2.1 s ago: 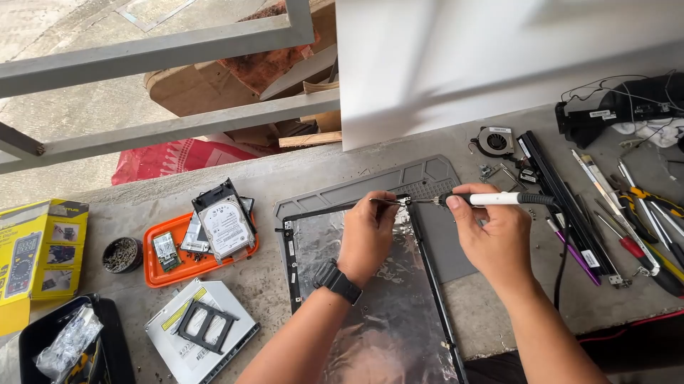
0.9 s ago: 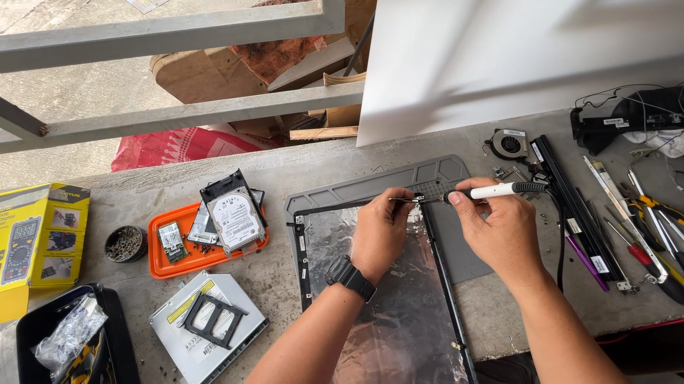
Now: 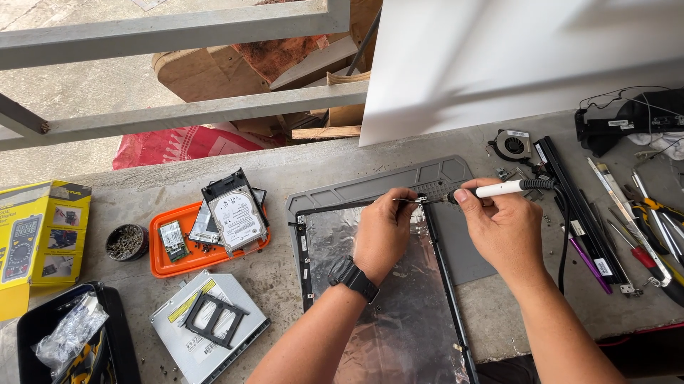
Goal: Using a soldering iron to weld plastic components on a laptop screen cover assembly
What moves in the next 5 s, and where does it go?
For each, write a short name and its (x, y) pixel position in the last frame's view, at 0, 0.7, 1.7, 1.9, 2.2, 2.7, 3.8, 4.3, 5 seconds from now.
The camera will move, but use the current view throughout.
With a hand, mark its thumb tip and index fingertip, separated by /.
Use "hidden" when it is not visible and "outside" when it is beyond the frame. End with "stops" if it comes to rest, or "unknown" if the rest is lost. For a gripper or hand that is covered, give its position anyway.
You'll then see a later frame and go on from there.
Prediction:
white and black soldering iron: (486, 191) (488, 189) (491, 187) (492, 188) (490, 189) (559, 209) outside (654, 291) (543, 271)
metal tweezers: (405, 199) (405, 199) (406, 198) (406, 199) (407, 198) (403, 199) (471, 210) (432, 182) (435, 175)
left hand: (412, 203)/(413, 196) (411, 202)/(413, 196) (411, 203)/(413, 197) (412, 203)/(412, 196) (413, 202)/(413, 196) (410, 204)/(411, 196) (473, 220)/(477, 218) (444, 192)/(453, 185) (390, 204)/(416, 198)
right hand: (462, 192)/(465, 192) (465, 189)/(468, 190) (469, 186)/(469, 189) (471, 188)/(471, 190) (468, 189)/(470, 190) (524, 203)/(526, 202) (652, 265)/(655, 258) (611, 274)/(615, 256) (522, 258)/(525, 242)

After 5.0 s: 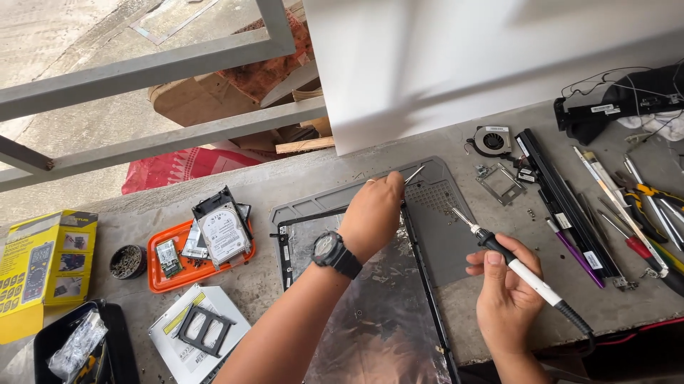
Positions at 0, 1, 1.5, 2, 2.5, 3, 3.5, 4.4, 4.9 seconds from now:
white and black soldering iron: (516, 267) (521, 269) (516, 271) (513, 272) (512, 271) (509, 270) (508, 270) (507, 269) (563, 203)
metal tweezers: (410, 177) (385, 201) (394, 207) (393, 210) (394, 211) (392, 210) (392, 205) (379, 204) (362, 193)
left hand: (369, 208)/(394, 201) (394, 205)/(394, 198) (402, 215)/(408, 207) (398, 217)/(409, 208) (400, 218)/(407, 211) (398, 210)/(399, 203) (402, 205)/(400, 200) (388, 205)/(390, 204) (377, 193)/(376, 192)
right hand: (494, 254)/(499, 238) (501, 258)/(502, 242) (493, 260)/(494, 245) (490, 261)/(491, 246) (489, 261)/(491, 244) (486, 260)/(486, 245) (483, 260)/(484, 246) (483, 259)/(485, 243) (529, 215)/(521, 215)

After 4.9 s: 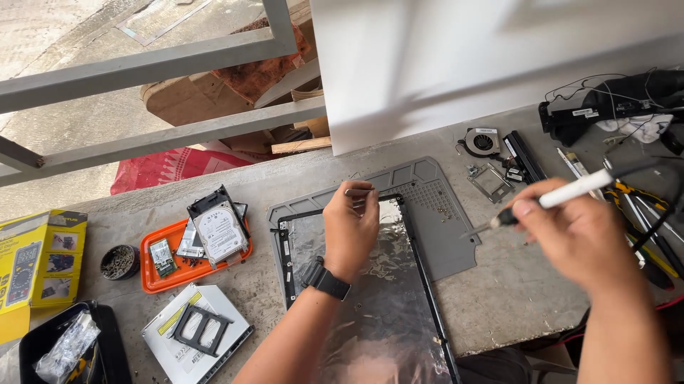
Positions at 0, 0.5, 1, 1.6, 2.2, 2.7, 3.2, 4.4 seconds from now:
white and black soldering iron: (552, 198) (470, 149) (452, 169) (444, 169) (444, 163) stops
metal tweezers: (359, 192) (358, 192) (375, 198) stops
left hand: (374, 192)/(374, 191) (369, 191)/(372, 188) (384, 199)/(381, 196) stops
right hand: (520, 210)/(513, 210) (446, 154)/(446, 160) (431, 168)/(434, 173) (425, 166)/(428, 172) (428, 159)/(432, 168) stops

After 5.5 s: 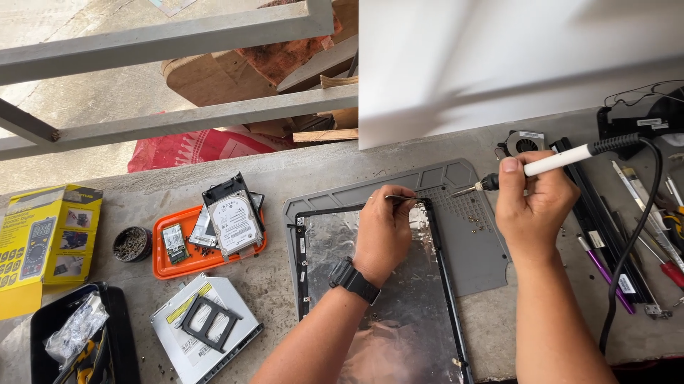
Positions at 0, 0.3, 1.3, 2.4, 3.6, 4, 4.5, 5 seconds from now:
white and black soldering iron: (537, 167) (541, 173) (604, 166) (400, 175) outside outside outside outside
metal tweezers: (400, 198) (406, 200) (458, 217) (263, 229) outside outside outside (346, 351)
foil-lined laptop screen cover: (381, 302) (381, 302) (381, 302) (381, 302) (392, 328) (390, 327) (400, 324) (398, 341)
left hand: (406, 201)/(409, 197) (410, 204)/(412, 199) (461, 222)/(465, 218) (280, 228)/(277, 223) outside outside outside (360, 370)/outside
right hand: (512, 160)/(509, 171) (519, 163)/(516, 171) (583, 154)/(575, 163) (373, 175)/(381, 186) outside outside (494, 375)/(493, 362) (497, 374)/(493, 362)

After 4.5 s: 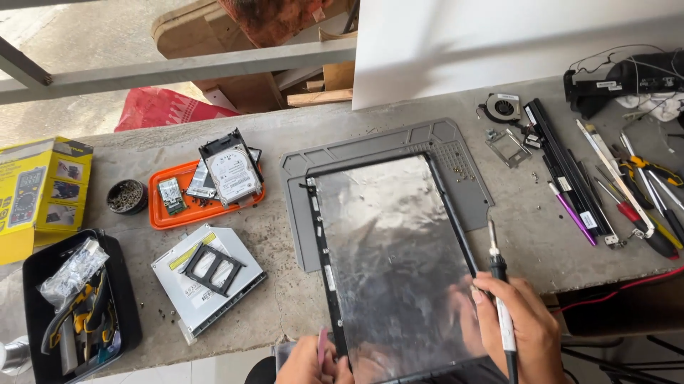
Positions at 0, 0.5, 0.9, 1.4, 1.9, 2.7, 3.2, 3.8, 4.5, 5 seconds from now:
white and black soldering iron: (502, 304) (499, 304) (528, 314) (549, 305) (561, 305) (529, 306) (537, 302) (537, 298) stops
metal tweezers: (322, 347) (343, 286) (403, 121) (418, 111) (452, 103) (460, 144) (458, 138) (469, 148) (466, 120) (456, 111)
foil-lined laptop screen cover: (392, 263) (392, 271) (407, 270) stops
left hand: (343, 357)/(327, 367) (357, 302)/(327, 317) (391, 137)/(392, 140) (398, 136)/(404, 134) (434, 126)/(440, 123) (438, 165)/(445, 164) (446, 156)/(444, 156) (439, 165)/(451, 163) (446, 140)/(453, 138) (433, 131)/(442, 133)
right hand: (478, 293)/(477, 280) (480, 293)/(476, 283) (496, 297)/(499, 291) (520, 290)/(520, 284) (533, 290)/(533, 283) (506, 291)/(503, 286) (516, 288)/(512, 281) (516, 283)/(511, 277) stops

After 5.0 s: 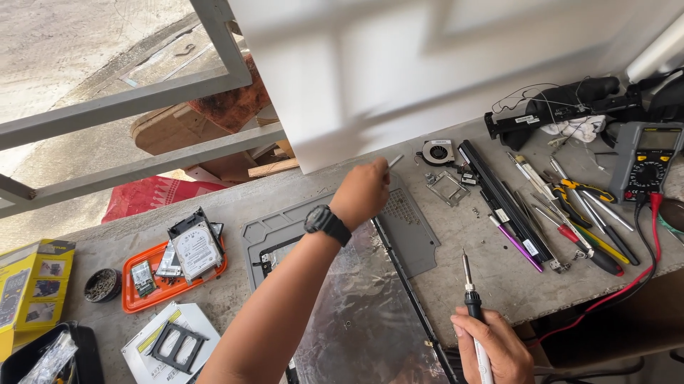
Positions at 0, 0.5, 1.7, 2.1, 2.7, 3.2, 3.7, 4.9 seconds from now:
white and black soldering iron: (477, 335) (476, 328) (474, 327) (474, 326) (478, 321) stops
metal tweezers: (392, 163) (391, 161) (399, 172) (398, 168) (390, 162) (390, 165) (407, 190) (400, 169)
left hand: (376, 183)/(384, 183) (381, 182)/(382, 181) (390, 196)/(390, 191) (385, 190)/(390, 187) (380, 185)/(386, 183) (384, 184)/(384, 183) (391, 207)/(398, 208) (386, 186)/(392, 187)
right hand: (456, 324)/(452, 319) (459, 327)/(450, 318) (458, 322)/(450, 316) (458, 322)/(450, 316) (462, 315)/(454, 311) stops

